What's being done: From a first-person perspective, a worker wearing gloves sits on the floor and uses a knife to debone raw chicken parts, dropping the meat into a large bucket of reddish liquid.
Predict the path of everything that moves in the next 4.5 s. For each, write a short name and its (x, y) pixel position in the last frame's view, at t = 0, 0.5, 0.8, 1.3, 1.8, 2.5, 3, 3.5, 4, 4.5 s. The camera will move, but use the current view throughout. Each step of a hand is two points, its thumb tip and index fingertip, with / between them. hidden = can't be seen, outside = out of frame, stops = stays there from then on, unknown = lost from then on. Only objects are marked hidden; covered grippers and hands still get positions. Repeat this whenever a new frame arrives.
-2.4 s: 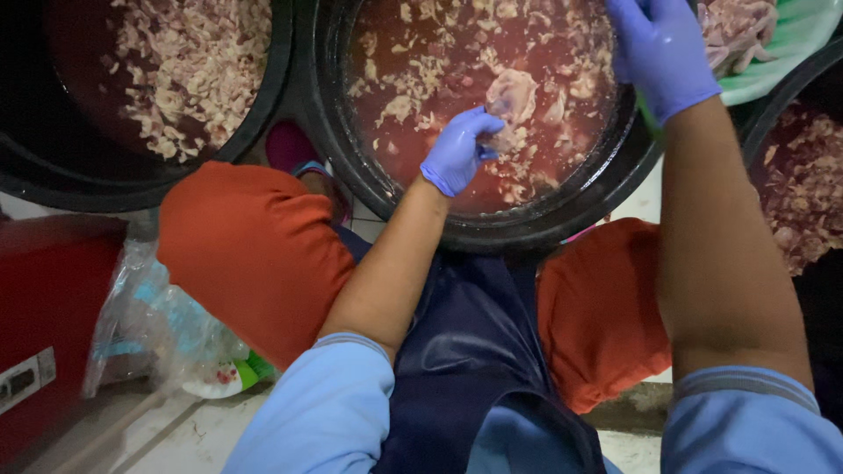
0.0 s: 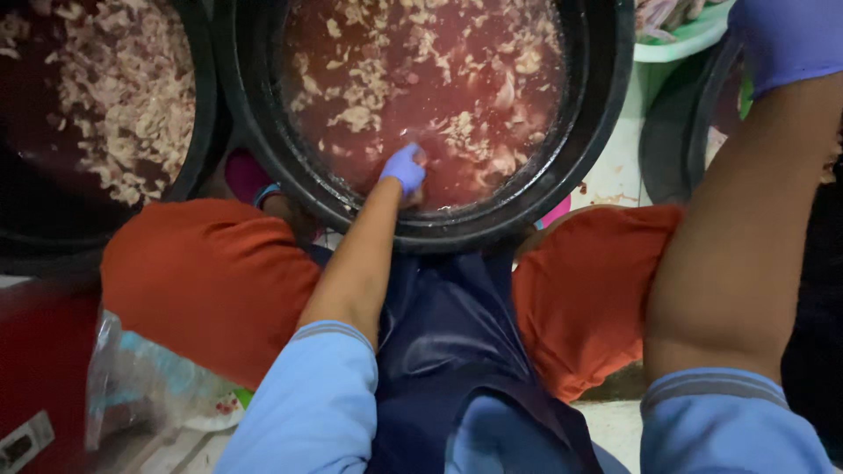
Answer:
green-handled knife: (746, 95) (683, 109) (634, 121) (525, 146) (448, 109) (426, 92) (419, 116) (384, 124) (401, 92) (444, 131)
raw chicken piece: (416, 178) (422, 158) (424, 142) (431, 105) (396, 90) (384, 44) (365, 60) (351, 60) (365, 37) (388, 55)
left hand: (428, 169)/(428, 163) (428, 152)/(419, 130) (412, 171)/(400, 162) (406, 97)/(416, 101) (401, 78)/(404, 35) (394, 71)/(363, 32) (374, 84)/(348, 31) (372, 94)/(338, 51) (384, 72)/(352, 45) (406, 79)/(381, 41)

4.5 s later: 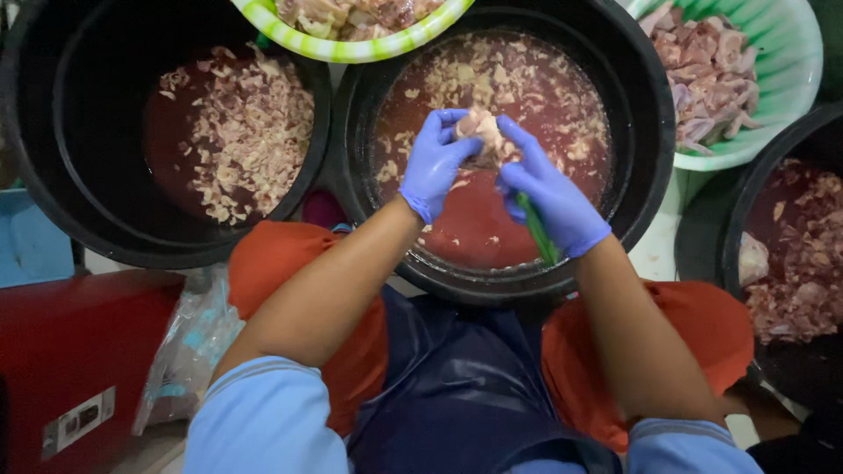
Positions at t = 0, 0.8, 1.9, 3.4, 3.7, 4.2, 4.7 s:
green-handled knife: (516, 191) (494, 181) (495, 234) (503, 232) (497, 234) (473, 244) (486, 235)
raw chicken piece: (479, 133) (475, 150) (476, 207) (485, 211) (476, 210) (462, 204) (462, 200)
left hand: (487, 151)/(472, 122) (489, 162)/(475, 140) (487, 221)/(487, 195) (473, 223)/(487, 193) (489, 214)/(476, 192) (461, 189)/(452, 200) (480, 201)/(456, 197)
right hand: (503, 171)/(503, 128) (494, 171)/(494, 154) (489, 217)/(493, 201) (506, 213)/(491, 223) (494, 215)/(483, 217) (468, 234)/(477, 220) (479, 222)/(487, 212)

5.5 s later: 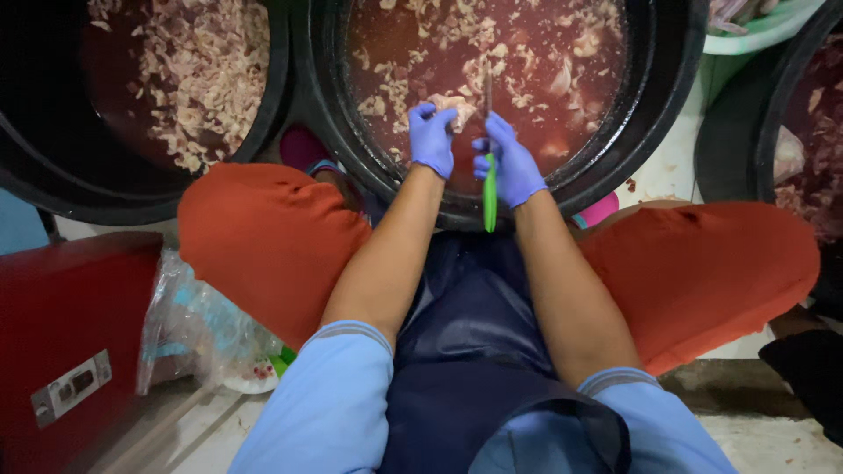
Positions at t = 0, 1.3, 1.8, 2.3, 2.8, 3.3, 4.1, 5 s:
green-handled knife: (489, 145) (485, 143) (491, 139) (515, 133) (489, 139) (469, 150) (440, 148) (377, 179)
raw chicken piece: (452, 111) (462, 110) (472, 117) (465, 97) (449, 103) (427, 111) (355, 154) (347, 155)
left hand: (459, 105)/(432, 100) (455, 108)/(449, 93) (467, 143)/(472, 112) (455, 96)/(461, 101) (452, 100)/(447, 80) (422, 95)/(416, 87) (358, 152)/(346, 153) (334, 155)/(336, 157)
right hand: (488, 124)/(480, 136) (485, 122)/(473, 141) (497, 114)/(481, 139) (512, 110)/(504, 100) (482, 121)/(478, 107) (460, 137)/(457, 119) (440, 147)/(435, 157) (395, 200)/(396, 198)

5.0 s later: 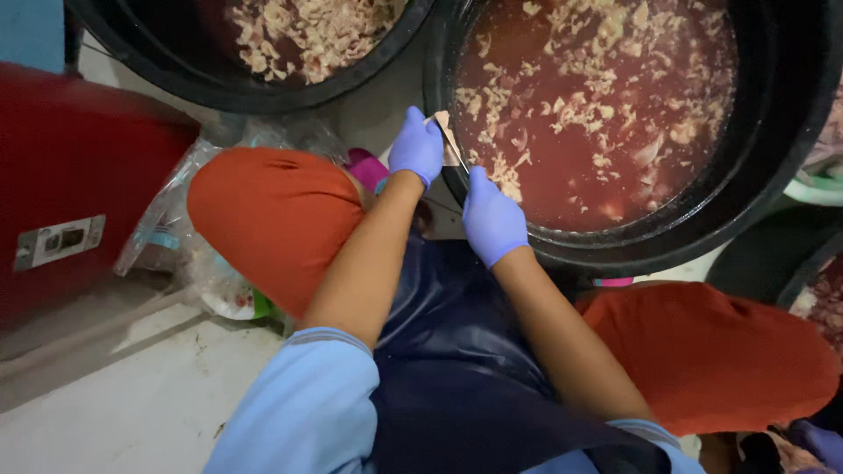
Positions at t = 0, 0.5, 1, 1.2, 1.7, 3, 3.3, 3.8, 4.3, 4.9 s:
green-handled knife: (466, 172) (446, 135) (451, 143) (443, 121) (442, 118) (465, 176) (445, 133) (487, 207) (456, 149) (445, 134)
raw chicken piece: (443, 136) (435, 122) (439, 129) (435, 116) (436, 119) (440, 139) (437, 138) (436, 150) (433, 149) (428, 142)
left hand: (433, 131)/(429, 132) (426, 129)/(427, 129) (429, 129)/(428, 127) (426, 128)/(427, 128) (428, 130)/(429, 131) (441, 158)/(431, 147) stops
right hand: (475, 201)/(475, 198) (456, 166)/(453, 161) (461, 174)/(460, 170) (450, 155)/(449, 150) (445, 149)/(447, 145) (470, 202)/(473, 198) (450, 165)/(452, 161) (491, 237)/(496, 235) (461, 176)/(465, 176) (448, 160)/(453, 160)

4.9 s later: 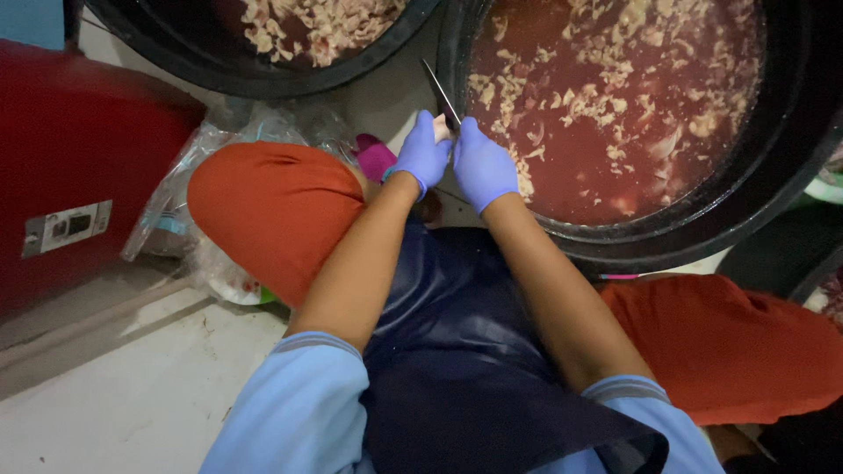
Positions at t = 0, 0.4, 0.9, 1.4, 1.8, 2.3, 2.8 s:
green-handled knife: (458, 121) (463, 135) (490, 204) (503, 192) (497, 193) (478, 169) (461, 139)
raw chicken piece: (440, 129) (442, 133) (440, 133) (442, 142) (442, 141) (451, 144) (433, 133)
left hand: (452, 146)/(438, 135) (451, 145)/(435, 133) (453, 148)/(435, 132) (446, 152)/(432, 134) (469, 171)/(449, 147) (461, 166)/(458, 154) (453, 165)/(449, 148)
right hand: (460, 149)/(465, 149) (468, 166)/(471, 161) (492, 231)/(498, 230) (502, 213)/(506, 216) (496, 218)/(501, 220) (482, 200)/(485, 197) (467, 171)/(472, 167)

